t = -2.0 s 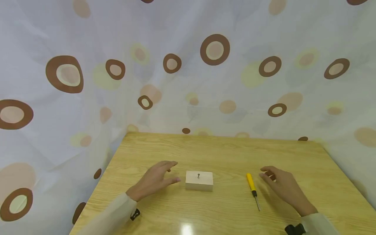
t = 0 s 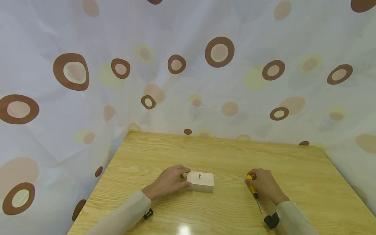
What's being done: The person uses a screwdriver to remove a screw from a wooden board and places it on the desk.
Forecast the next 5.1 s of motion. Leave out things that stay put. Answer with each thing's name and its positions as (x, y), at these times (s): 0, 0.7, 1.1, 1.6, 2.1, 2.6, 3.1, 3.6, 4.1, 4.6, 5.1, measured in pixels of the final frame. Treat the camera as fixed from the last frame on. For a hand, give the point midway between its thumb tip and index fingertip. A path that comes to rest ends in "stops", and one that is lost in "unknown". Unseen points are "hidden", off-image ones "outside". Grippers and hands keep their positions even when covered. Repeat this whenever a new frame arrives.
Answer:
yellow-handled screwdriver: (254, 193) (256, 188) (255, 184) (252, 181) (248, 179) (240, 175) (236, 172) (230, 169) (225, 167) (219, 165) (215, 163)
right hand: (248, 176) (249, 169) (249, 163) (247, 162) (244, 160) (238, 157) (234, 155) (230, 152) (226, 151) (220, 149) (216, 147)

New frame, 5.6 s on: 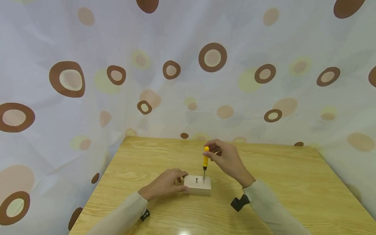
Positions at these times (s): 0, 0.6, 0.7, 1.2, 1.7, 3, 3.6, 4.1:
right hand: (207, 150) (204, 149) (203, 150) (201, 152) (202, 156) stops

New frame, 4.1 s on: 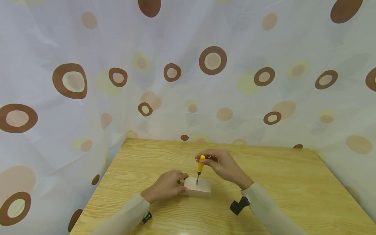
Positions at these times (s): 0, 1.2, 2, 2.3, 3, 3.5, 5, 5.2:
yellow-handled screwdriver: (200, 169) (199, 168) (199, 169) (199, 169) (200, 169) (199, 168) (207, 218) (205, 191)
right hand: (202, 158) (202, 156) (201, 157) (202, 158) (202, 158) (202, 156) (202, 217) (204, 187)

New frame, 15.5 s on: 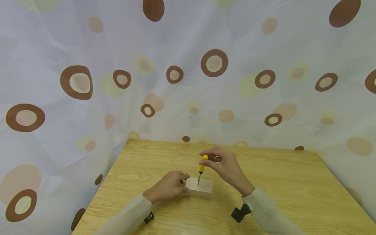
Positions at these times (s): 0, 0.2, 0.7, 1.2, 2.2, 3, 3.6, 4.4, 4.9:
yellow-handled screwdriver: (201, 169) (202, 168) (202, 167) (204, 167) (221, 169) (237, 178) (249, 187) (255, 193) (255, 196)
right hand: (204, 157) (206, 155) (206, 153) (206, 153) (220, 152) (237, 159) (248, 167) (251, 173) (252, 176)

